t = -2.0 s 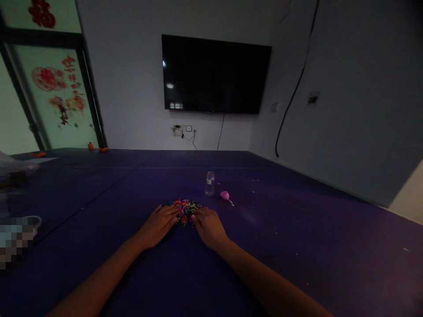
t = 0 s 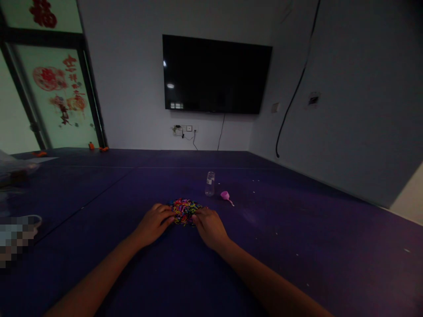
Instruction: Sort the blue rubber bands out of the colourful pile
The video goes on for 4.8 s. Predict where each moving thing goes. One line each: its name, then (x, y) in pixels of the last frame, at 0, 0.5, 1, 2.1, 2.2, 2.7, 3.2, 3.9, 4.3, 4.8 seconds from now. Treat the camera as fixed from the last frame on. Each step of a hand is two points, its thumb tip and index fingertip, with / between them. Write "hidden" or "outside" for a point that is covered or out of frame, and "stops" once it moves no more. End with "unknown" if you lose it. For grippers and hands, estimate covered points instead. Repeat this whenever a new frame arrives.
left hand: (174, 219)/(178, 216) (174, 219)/(178, 214) (172, 212)/(178, 209) (161, 222)/(163, 229) (161, 223)/(162, 231) (161, 218)/(161, 226) (170, 216)/(175, 214) (169, 212)/(174, 218) (169, 209)/(172, 226) (169, 209)/(177, 216)
right hand: (194, 217)/(192, 221) (193, 216)/(191, 222) (193, 216)/(191, 221) (193, 217)/(192, 224) (193, 217)/(192, 224) (193, 217)/(191, 223) (200, 212)/(200, 219) (201, 211)/(199, 211) (187, 226)/(184, 229) (187, 226)/(185, 219)

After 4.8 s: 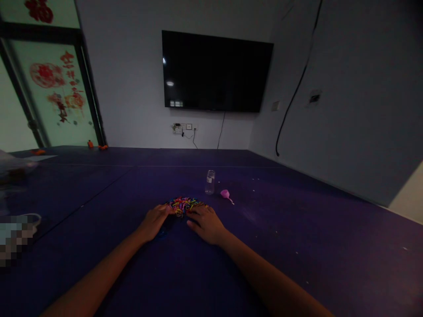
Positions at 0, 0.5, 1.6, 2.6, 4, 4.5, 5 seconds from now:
left hand: (169, 208)/(177, 215) (171, 204)/(182, 221) (149, 195)/(160, 203) (168, 208)/(174, 213) stops
right hand: (187, 224)/(185, 217) (199, 208)/(203, 220) (193, 214)/(193, 219) (190, 218)/(185, 213) (186, 219)/(183, 218) (188, 221)/(185, 217) (186, 223)/(184, 218)

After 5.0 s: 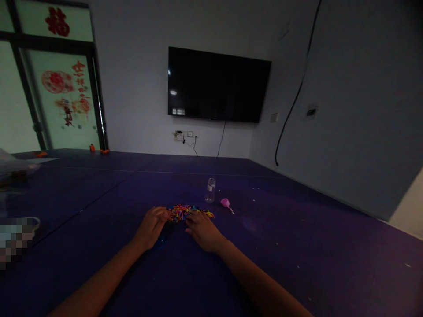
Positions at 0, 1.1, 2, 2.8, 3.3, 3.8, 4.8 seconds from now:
left hand: (167, 214)/(173, 219) (168, 214)/(173, 221) (171, 223)/(174, 225) (164, 211)/(159, 225) (168, 213)/(166, 223) stops
right hand: (186, 231)/(184, 226) (186, 230)/(182, 223) (178, 240)/(174, 226) (184, 230)/(182, 226) (178, 232)/(176, 220) (179, 231)/(178, 221) (184, 225)/(183, 221)

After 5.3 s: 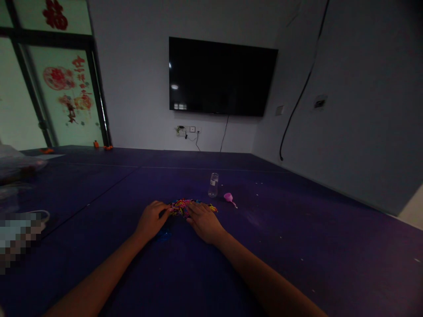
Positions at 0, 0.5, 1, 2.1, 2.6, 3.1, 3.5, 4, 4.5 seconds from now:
left hand: (173, 209)/(172, 214) (177, 216)/(176, 219) (169, 219)/(169, 223) (169, 206)/(172, 215) (169, 205)/(172, 215) (169, 205)/(172, 216) (170, 206)/(172, 216) (170, 206)/(172, 216) (172, 208)/(173, 214)
right hand: (187, 219)/(183, 210) (182, 231)/(176, 217) (184, 230)/(176, 218) (194, 218)/(188, 214) (195, 219)/(190, 215) (194, 216)/(189, 210) (192, 219)/(187, 213) (193, 217)/(188, 208) (193, 217)/(187, 209)

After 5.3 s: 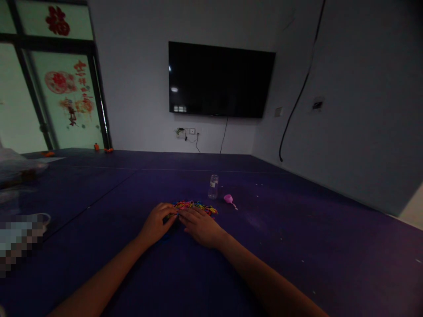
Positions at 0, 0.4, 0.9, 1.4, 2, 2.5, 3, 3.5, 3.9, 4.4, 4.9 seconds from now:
pile of colourful rubber bands: (192, 207) (184, 209) stops
blue rubber band: (177, 216) (169, 218) (163, 229) hidden hidden hidden hidden hidden hidden hidden hidden
left hand: (177, 216)/(179, 216) (167, 215)/(168, 219) (165, 220)/(163, 230) (168, 209)/(169, 223) stops
right hand: (184, 232)/(177, 219) (188, 221)/(184, 212) (205, 209)/(203, 212) (197, 211)/(192, 207) (186, 224)/(183, 218) (187, 223)/(183, 217) (190, 221)/(185, 212) (187, 223)/(183, 217) (187, 222)/(183, 217) stops

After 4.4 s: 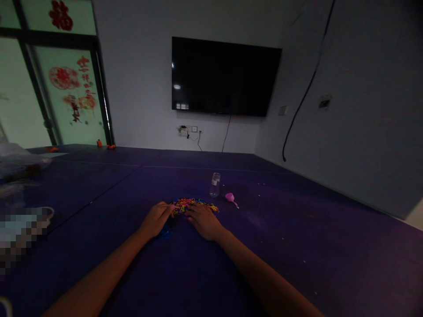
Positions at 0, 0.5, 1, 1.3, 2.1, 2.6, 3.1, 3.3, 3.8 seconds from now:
blue rubber band: hidden hidden hidden hidden hidden (177, 211) (163, 223) (164, 228) hidden
left hand: (174, 206)/(174, 220) (172, 206)/(173, 219) (173, 206)/(174, 219) (173, 206)/(174, 220) (178, 212)/(178, 210) (178, 212)/(180, 215) (163, 216)/(163, 226) (163, 212)/(164, 224) (171, 205)/(173, 217)
right hand: (188, 219)/(184, 214) (190, 218)/(185, 211) (190, 218)/(184, 214) (189, 218)/(183, 215) (191, 217)/(184, 209) (185, 226)/(177, 215) (189, 223)/(182, 215) (190, 220)/(184, 214) (208, 209)/(201, 202)

